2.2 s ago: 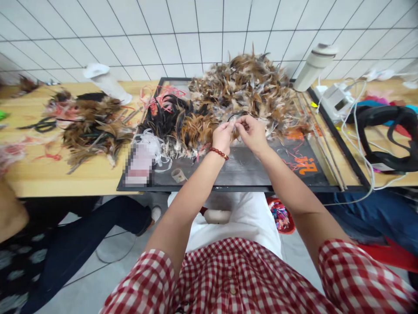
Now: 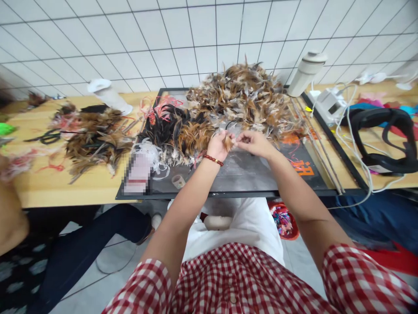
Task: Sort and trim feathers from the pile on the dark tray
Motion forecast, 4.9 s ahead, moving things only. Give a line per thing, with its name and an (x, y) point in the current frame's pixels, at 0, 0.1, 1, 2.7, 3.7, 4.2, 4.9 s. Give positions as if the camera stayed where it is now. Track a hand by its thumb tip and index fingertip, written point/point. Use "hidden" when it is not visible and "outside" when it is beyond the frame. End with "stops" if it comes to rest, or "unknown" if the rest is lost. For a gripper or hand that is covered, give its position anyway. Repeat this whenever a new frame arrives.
small bunch of feathers: (229, 140) (230, 139) (237, 140) (224, 132) (232, 135) (235, 136) (237, 138)
left hand: (229, 127)/(227, 132) (231, 126)/(228, 132) (244, 133)/(240, 140) (224, 122)/(224, 130) (237, 126)/(234, 132) (239, 128)/(237, 134) (246, 131)/(238, 140)
right hand: (234, 144)/(238, 143) (237, 131)/(241, 132) (238, 131)/(241, 134) unknown

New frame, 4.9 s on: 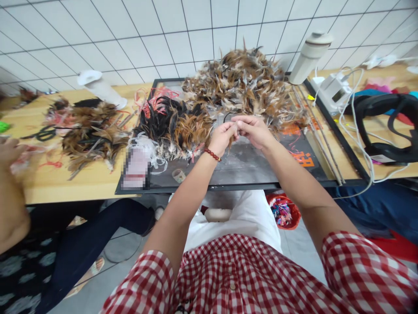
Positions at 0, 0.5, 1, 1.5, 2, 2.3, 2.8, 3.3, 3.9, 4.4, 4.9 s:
small bunch of feathers: (234, 130) (234, 131) (232, 131) (226, 130) (226, 128) (225, 129) (224, 128) (230, 128) (236, 130) stops
pale grey feather: hidden hidden hidden hidden (224, 105) (235, 118) (237, 126) (236, 123) hidden hidden hidden
left hand: (243, 122)/(235, 132) (242, 122)/(237, 132) (239, 121)/(236, 129) (231, 121)/(232, 126) (225, 121)/(228, 123) (225, 118)/(227, 122) (223, 116)/(224, 121) (235, 119)/(233, 120) (243, 123)/(240, 130) (244, 122)/(241, 122) (246, 123)/(242, 131)
right hand: (236, 123)/(232, 121) (235, 121)/(235, 126) (237, 122)/(231, 119) (243, 115)/(244, 119) (226, 114)/(225, 107) (240, 118)/(236, 118) (245, 129)/(237, 129) (232, 122)/(237, 128) (239, 118)/(236, 120) (236, 121)/(240, 126) (243, 114)/(243, 123)

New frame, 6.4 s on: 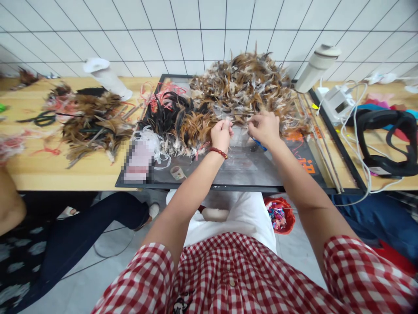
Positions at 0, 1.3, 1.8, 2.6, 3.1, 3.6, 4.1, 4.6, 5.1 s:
small bunch of feathers: (230, 128) (236, 129) (239, 130) (237, 130) stops
dark brown feather tuft: (251, 124) (244, 122) (242, 117) (244, 119) (250, 123) (254, 124) (250, 120) (247, 121) (246, 121)
left hand: (228, 119)/(231, 125) (239, 121)/(239, 128) (246, 121)/(243, 128) (243, 119)/(241, 123) (245, 122)/(244, 127) (241, 118)/(240, 123) (238, 119)/(239, 122) (245, 125)/(245, 128) (241, 123)/(240, 124)
right hand: (251, 123)/(248, 124) (237, 132)/(244, 134) (242, 126)/(250, 135) (235, 133)/(242, 133) (236, 131)/(243, 129) (239, 130)/(245, 128) (241, 124)/(247, 129) (243, 127)/(250, 132) (238, 130)/(242, 130)

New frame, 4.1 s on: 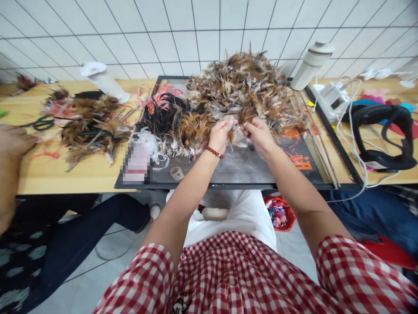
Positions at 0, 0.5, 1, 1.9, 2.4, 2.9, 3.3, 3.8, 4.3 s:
left hand: (235, 118)/(236, 122) (242, 124)/(242, 127) (238, 122)/(237, 123) (233, 119)/(233, 121) (237, 119)/(237, 123) (236, 123)/(236, 123) (239, 121)/(239, 124) (235, 118)/(236, 121) (240, 119)/(239, 123)

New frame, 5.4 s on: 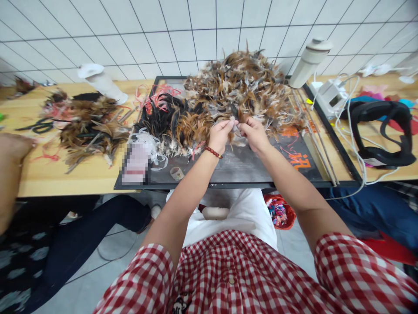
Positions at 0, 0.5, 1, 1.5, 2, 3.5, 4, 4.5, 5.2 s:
dark brown feather tuft: (242, 119) (245, 118) (242, 120) (241, 118) (240, 120) (200, 131) (180, 119) hidden hidden
right hand: (236, 124)/(243, 128) (237, 119)/(246, 123) (235, 123)/(242, 127) (232, 123)/(243, 128) (235, 124)/(242, 127) (197, 131)/(196, 125) (181, 122)/(182, 128) (220, 110)/(215, 109) (244, 129)/(248, 131)

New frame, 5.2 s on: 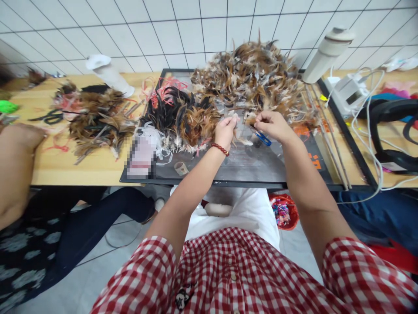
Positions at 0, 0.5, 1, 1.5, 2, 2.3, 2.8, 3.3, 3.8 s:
left hand: (236, 117)/(238, 120) (248, 122)/(247, 127) (243, 123)/(244, 128) (239, 112)/(240, 117) (240, 111)/(240, 118) (252, 118)/(245, 129) (245, 117)/(243, 126) (238, 111)/(238, 120) (248, 114)/(243, 125)
right hand: (251, 126)/(255, 128) (258, 116)/(263, 118) (250, 119)/(245, 111) (243, 113)/(245, 123) (236, 121)/(244, 127) (245, 120)/(243, 116) (242, 123)/(245, 124) (240, 124)/(243, 125) (240, 120)/(250, 120)

